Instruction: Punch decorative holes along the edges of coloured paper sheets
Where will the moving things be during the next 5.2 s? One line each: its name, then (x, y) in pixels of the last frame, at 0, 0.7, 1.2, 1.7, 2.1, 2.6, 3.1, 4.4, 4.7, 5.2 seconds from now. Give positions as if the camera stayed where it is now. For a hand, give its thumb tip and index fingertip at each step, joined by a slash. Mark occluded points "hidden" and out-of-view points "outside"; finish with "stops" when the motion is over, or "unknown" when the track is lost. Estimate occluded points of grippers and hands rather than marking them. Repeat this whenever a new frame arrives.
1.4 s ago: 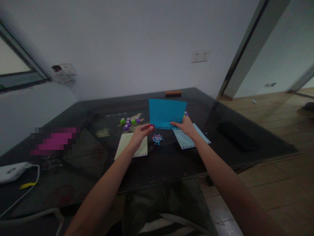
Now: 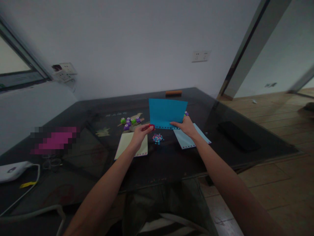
bright blue paper sheet: (167, 114) (168, 113) (164, 107) (169, 109) (169, 108) (169, 109) (169, 109) (172, 110) (173, 110) (175, 109)
red craft punch: (152, 127) (152, 126) (154, 126) (159, 128) (159, 128) (159, 128) (159, 128) (158, 130) (157, 131) (156, 133)
left hand: (153, 127)/(154, 125) (154, 127)/(154, 125) (153, 125)/(154, 124) (159, 128)/(160, 125) (159, 129)/(160, 126) (159, 129)/(160, 126) (159, 128)/(160, 126) (161, 134)/(160, 128) (160, 137)/(160, 127) (156, 139)/(161, 128)
right hand: (171, 123)/(171, 116) (171, 123)/(171, 116) (165, 127)/(163, 117) (162, 124)/(162, 119) (162, 124)/(163, 119) (162, 124)/(163, 119) (162, 124)/(163, 119) (163, 124)/(164, 120) (164, 123)/(164, 120) (166, 122)/(166, 122)

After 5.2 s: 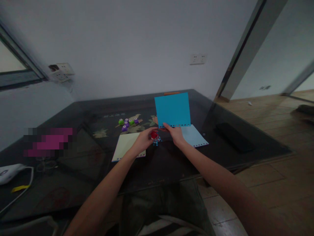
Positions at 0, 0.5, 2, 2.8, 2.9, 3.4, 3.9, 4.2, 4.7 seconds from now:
bright blue paper sheet: (173, 110) (180, 107) (210, 106) (203, 107) (198, 107) (185, 112) (181, 111) (180, 111) (182, 114)
red craft punch: (154, 134) (150, 132) (169, 119) (168, 119) hidden hidden hidden hidden hidden
left hand: (154, 140)/(159, 129) (150, 138)/(155, 130) (170, 123)/(169, 120) (170, 121)/(171, 117) (171, 120)/(172, 120) (173, 126)/(171, 130) (169, 124)/(169, 128) (172, 125)/(169, 132) (173, 126)/(171, 133)
right hand: (164, 123)/(164, 123) (169, 119)/(170, 120) (195, 114)/(196, 114) (189, 116)/(190, 117) (186, 118)/(187, 119) (177, 124)/(177, 127) (192, 117)/(191, 115) (190, 117)/(190, 116) (193, 116)/(193, 115)

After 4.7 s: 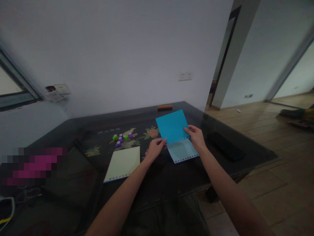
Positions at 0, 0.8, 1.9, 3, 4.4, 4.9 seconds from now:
bright blue paper sheet: (173, 127) (182, 137) (183, 146) (183, 147) stops
left hand: (166, 139)/(165, 146) (165, 140)/(164, 145) (173, 154)/(172, 147) (173, 155)/(172, 147) (173, 155)/(171, 147) (163, 144)/(166, 141)
right hand: (184, 128)/(184, 127) (192, 135)/(193, 134) (191, 142)/(191, 140) (191, 142)/(192, 140) (193, 143)/(192, 141) (192, 139)/(192, 139)

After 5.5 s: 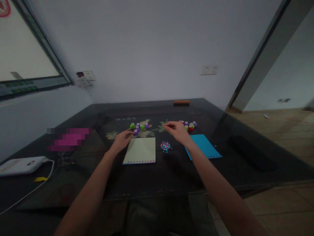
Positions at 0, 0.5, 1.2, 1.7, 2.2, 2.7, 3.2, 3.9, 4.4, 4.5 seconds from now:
pale yellow paper sheet: (140, 150) (140, 150) (140, 150) (140, 150) (142, 142) (146, 131) (161, 122) (164, 124) stops
left hand: (132, 136)/(134, 135) (137, 145)/(137, 137) (137, 145)/(136, 138) (135, 141)/(135, 139) (133, 135)/(132, 135) (137, 134)/(138, 133) (152, 129)/(151, 134) (154, 131)/(151, 138) (156, 135)/(154, 140) (156, 135)/(155, 141)
right hand: (165, 127)/(163, 128) (149, 146)/(153, 138) (148, 146)/(151, 137) (149, 146)/(151, 137) (149, 139)/(150, 137) (155, 132)/(155, 132) (170, 125)/(169, 124) (175, 127)/(173, 126) stops

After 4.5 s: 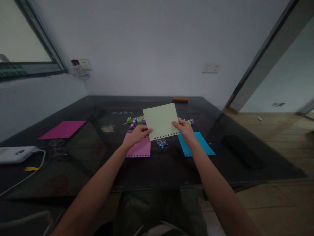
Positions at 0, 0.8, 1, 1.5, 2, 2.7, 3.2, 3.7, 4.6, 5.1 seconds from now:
pale yellow paper sheet: (161, 121) (160, 122) (160, 119) (150, 112) (126, 107) (132, 106) (143, 110) (154, 116) (154, 116) (157, 117)
purple craft punch: hidden hidden hidden hidden hidden hidden (159, 126) (166, 133) (164, 134) (163, 137)
left hand: (153, 130)/(151, 136) (153, 134)/(151, 138) (153, 132)/(153, 136) (148, 125)/(148, 128) (133, 117)/(132, 121) (137, 118)/(137, 121) (146, 123)/(146, 125) (157, 130)/(156, 129) (155, 131)/(155, 130) (158, 133)/(157, 130)
right hand: (172, 122)/(171, 121) (175, 121)/(172, 122) (180, 115)/(172, 120) unknown

